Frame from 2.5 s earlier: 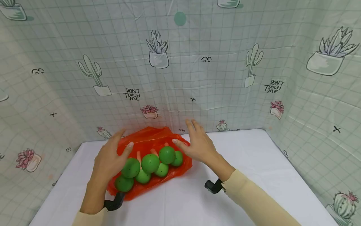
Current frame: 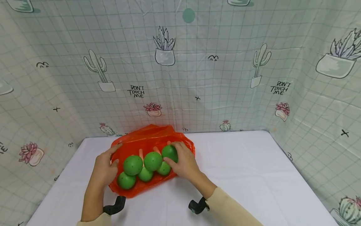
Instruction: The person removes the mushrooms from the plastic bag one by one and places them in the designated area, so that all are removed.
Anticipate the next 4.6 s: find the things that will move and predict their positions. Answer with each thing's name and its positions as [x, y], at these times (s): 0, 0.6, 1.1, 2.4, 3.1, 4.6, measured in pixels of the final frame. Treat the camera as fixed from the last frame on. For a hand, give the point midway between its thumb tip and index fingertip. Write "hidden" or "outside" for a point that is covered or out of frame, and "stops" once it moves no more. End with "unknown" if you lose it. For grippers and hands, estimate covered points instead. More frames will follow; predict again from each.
green-capped toy mushroom: [169, 153] [170, 153] [170, 152] [178, 144] [205, 131] [206, 143]
right hand: [169, 150] [171, 150] [171, 150] [182, 143] [208, 132] [208, 145]

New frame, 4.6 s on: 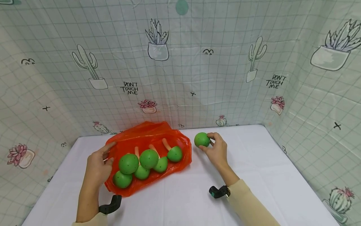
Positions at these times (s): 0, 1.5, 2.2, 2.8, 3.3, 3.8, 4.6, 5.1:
green-capped toy mushroom: [202, 140] [202, 145] [230, 158] stops
right hand: [204, 141] [204, 144] [200, 138] [181, 138] [164, 146] [155, 154] [150, 156] [150, 155]

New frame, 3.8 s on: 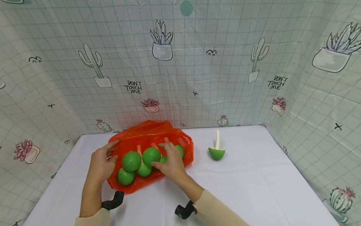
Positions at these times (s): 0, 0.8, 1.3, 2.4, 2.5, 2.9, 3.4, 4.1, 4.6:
green-capped toy mushroom: [151, 156] [151, 156] [150, 155] [157, 145] [158, 143] [168, 137] [188, 124] [202, 132] [201, 140]
right hand: [157, 153] [153, 154] [153, 153] [161, 143] [162, 142] [172, 136] [192, 124] [205, 132] [204, 140]

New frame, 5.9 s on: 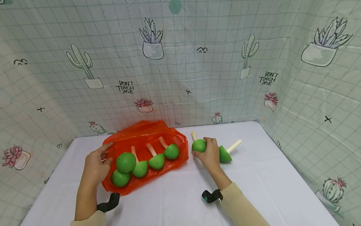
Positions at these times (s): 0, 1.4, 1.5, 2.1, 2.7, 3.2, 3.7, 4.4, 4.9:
green-capped toy mushroom: [126, 162] [126, 162] [126, 162] [126, 162] [126, 162] [125, 162] [125, 162] [127, 160] [131, 155]
right hand: [200, 144] [170, 141] [165, 143] [144, 148] [129, 157] [127, 161] [128, 160] [129, 157] [134, 153]

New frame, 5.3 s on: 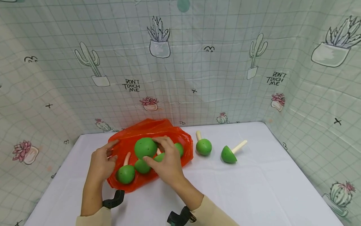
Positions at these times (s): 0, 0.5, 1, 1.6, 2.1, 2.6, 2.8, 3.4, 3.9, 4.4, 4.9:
green-capped toy mushroom: [146, 149] [159, 144] [185, 130] [209, 124] [215, 128] [215, 132] [217, 133] [219, 137] stops
right hand: [149, 147] [165, 143] [189, 131] [212, 125] [218, 128] [218, 131] [219, 132] [222, 137] stops

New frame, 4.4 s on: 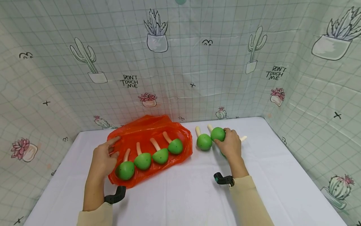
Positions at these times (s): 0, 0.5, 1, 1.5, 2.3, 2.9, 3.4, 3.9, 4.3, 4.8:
right hand: [221, 134] [221, 132] [205, 126] [184, 132] [163, 146] [161, 149] stops

